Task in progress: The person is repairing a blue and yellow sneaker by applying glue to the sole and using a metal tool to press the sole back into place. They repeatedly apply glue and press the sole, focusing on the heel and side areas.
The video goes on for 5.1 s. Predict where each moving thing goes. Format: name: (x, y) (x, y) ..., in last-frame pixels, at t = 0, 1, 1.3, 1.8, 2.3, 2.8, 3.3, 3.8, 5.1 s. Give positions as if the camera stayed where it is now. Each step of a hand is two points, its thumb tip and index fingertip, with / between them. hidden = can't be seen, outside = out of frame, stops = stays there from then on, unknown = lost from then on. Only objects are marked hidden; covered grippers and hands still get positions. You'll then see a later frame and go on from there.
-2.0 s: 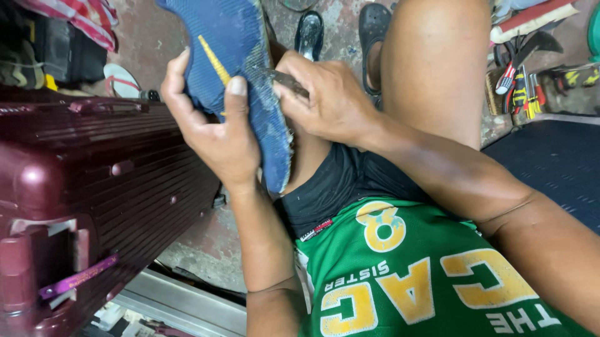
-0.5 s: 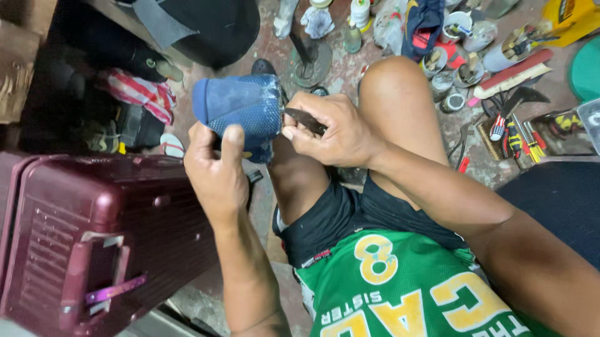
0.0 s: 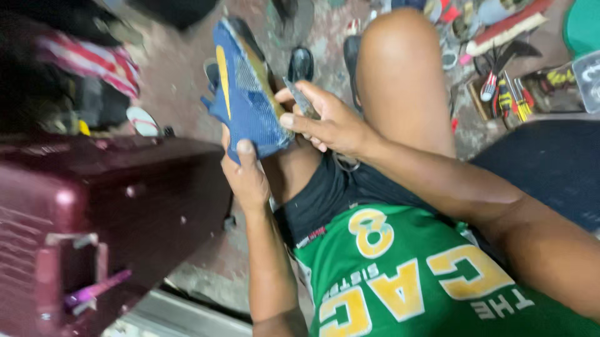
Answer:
blue and yellow sneaker: (244, 94) (242, 91) (244, 96) (248, 101) (245, 108) (256, 103) (251, 109) (255, 107) (255, 98)
metal scissor blade with loop handle: (302, 101) (328, 113) (306, 110) (330, 114) (309, 67) (293, 47) (388, 47) (415, 52) (410, 49)
left hand: (244, 141)/(237, 104) (259, 130)/(259, 123) (263, 142)/(259, 127) (261, 146)/(255, 127) (246, 159)/(251, 137) (260, 169)/(259, 150) (250, 178)/(250, 164) (264, 160)/(241, 159) (256, 159)/(238, 161)
right hand: (287, 118)/(281, 102) (302, 128)/(308, 123) (315, 113)/(314, 113) (292, 118)/(295, 109) (298, 83)/(305, 83) (268, 84)/(288, 62) (393, 41)/(380, 14) (428, 32)/(439, 7) (468, 23)/(464, 21)

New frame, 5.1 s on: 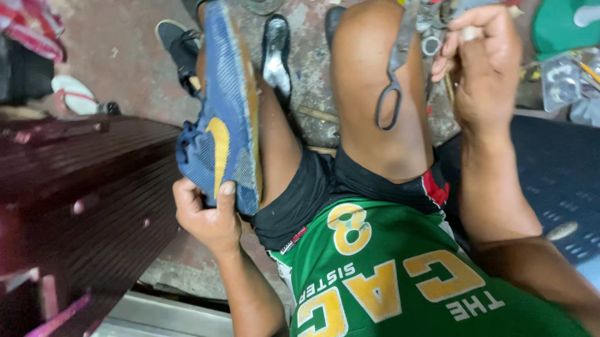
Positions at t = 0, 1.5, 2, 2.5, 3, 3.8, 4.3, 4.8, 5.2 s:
blue and yellow sneaker: (225, 122) outside outside stops
small white cotton wad: hidden hidden hidden hidden (391, 17) (376, 31) (375, 39) (375, 37) (379, 33)
left hand: (232, 179)/(210, 178) (328, 37)/(323, 57) (335, 34)/(327, 31) (378, 19)/outside (385, 22)/(383, 3) (386, 15)/(384, 6) (387, 20)/(380, 10) (383, 21)/(381, 10) (379, 26)/(381, 13)
right hand: (467, 27)/(461, 24) (405, 112)/(414, 113) (415, 102)/(416, 101) (399, 60)/(396, 60) (392, 18)/(389, 16) (377, 32)/(374, 26) (376, 37)/(373, 32) (375, 38)/(374, 30) (380, 32)/(379, 27)

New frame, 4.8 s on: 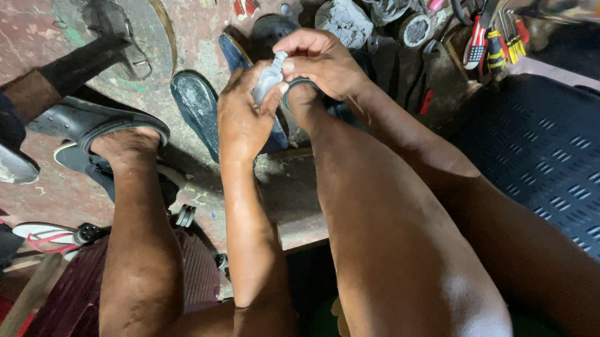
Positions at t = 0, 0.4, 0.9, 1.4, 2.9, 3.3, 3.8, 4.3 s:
blue and yellow sneaker: (238, 66) (238, 66) (238, 66) (238, 66) outside outside outside outside
small clear plastic bottle: (269, 79) (271, 80) outside hidden hidden hidden hidden hidden
small white cotton wad: (287, 65) (290, 66) (330, 72) (339, 75) outside outside outside outside
left hand: (283, 86)/(270, 60) (283, 87)/(273, 58) outside (204, 85)/(205, 103) outside outside outside outside
right hand: (288, 68)/(280, 55) (290, 64)/(284, 54) (331, 73)/(328, 66) (341, 82)/(340, 73) outside outside outside outside

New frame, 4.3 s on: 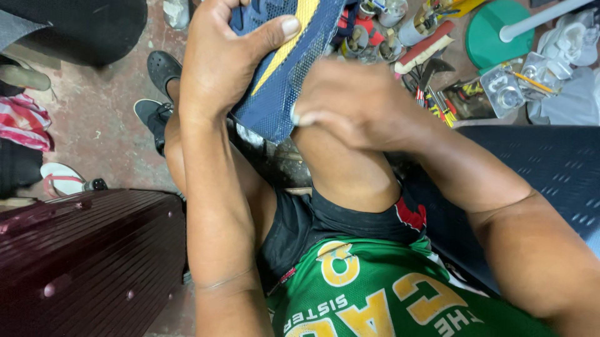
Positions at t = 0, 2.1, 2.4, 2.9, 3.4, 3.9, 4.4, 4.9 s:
blue and yellow sneaker: (286, 56) (194, 81) (206, 66) (238, 74) (242, 80) (266, 79) (268, 79) (263, 84)
metal scissor blade with loop handle: hidden hidden hidden hidden hidden (300, 123) (269, 124) (265, 126)
left hand: (293, 25)/(275, 13) (185, 95)/(175, 107) (165, 85)/(161, 105) (208, 76)/(208, 100) (203, 82)/(203, 110) (219, 94)/(210, 115) stops
right hand: (308, 105)/(305, 101) (441, 57)/(419, 64) (383, 102)/(382, 106) (365, 121)/(373, 121) (385, 83)/(378, 85) (307, 124)/(324, 116) (277, 130)/(294, 121) (275, 131)/(294, 124)

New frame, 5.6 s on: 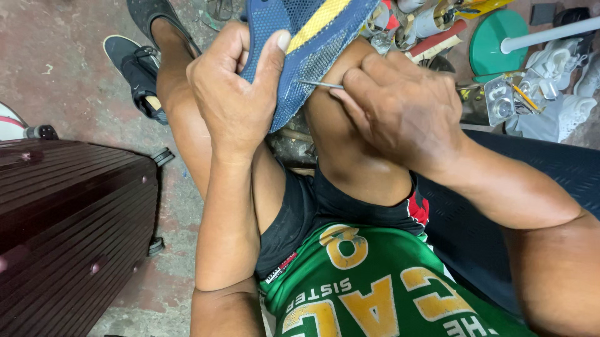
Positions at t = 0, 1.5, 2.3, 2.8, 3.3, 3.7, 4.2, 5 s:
blue and yellow sneaker: (305, 39) (299, 48) (300, 50) (280, 44) (289, 33) (294, 30) (317, 26) (321, 35)
metal scissor blade with loop handle: (325, 84) (325, 81) (319, 89) (420, 55) hidden hidden hidden hidden
small white cotton wad: hidden hidden hidden hidden hidden hidden (404, 49) (352, 55)
left hand: (281, 35)/(256, 63) (274, 29)/(250, 66) (280, 27)/(255, 63) (283, 83)/(253, 62) (260, 46)/(254, 52) (266, 40)/(252, 59) (295, 41)/(278, 63) (286, 63)/(276, 77)
right hand: (335, 91)/(361, 88) (328, 94)/(357, 92) (331, 95)/(361, 93) (422, 56)/(409, 63) (381, 125)/(374, 118) (376, 129)/(373, 125) (405, 61)/(412, 55) (383, 60)/(373, 52)

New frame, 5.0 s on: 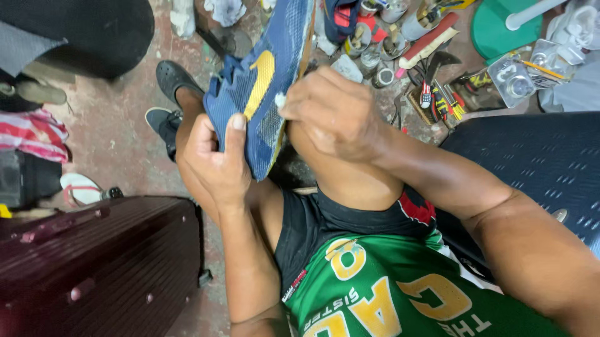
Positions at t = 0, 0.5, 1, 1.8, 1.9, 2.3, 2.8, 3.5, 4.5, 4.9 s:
blue and yellow sneaker: (262, 84) (273, 87) (281, 98) (283, 96) (292, 91) (298, 92) (305, 119) (289, 127) (254, 157) (250, 161)
small white cotton wad: (280, 100) (323, 28) (339, 20) (328, 33) (324, 36) (363, 90) (339, 99) (345, 156) (315, 170) (294, 164)
left hand: (237, 115)/(234, 127) (248, 129)/(232, 141) (246, 141)/(232, 126) (255, 133)/(195, 120) (300, 134)/(222, 81) (319, 122)/(293, 53) (319, 140)/(298, 101) (342, 156)/(301, 107) (345, 203)/(292, 176) (344, 216)/(297, 201)
right hand: (311, 96)/(296, 94) (335, 54)/(326, 47) (351, 23)/(358, 18) (337, 44)/(351, 37) (336, 48)/(353, 40) (374, 86)/(380, 84) (349, 127)/(346, 126) (348, 152)/(351, 145) (320, 169)/(322, 164) (297, 172)/(299, 164)

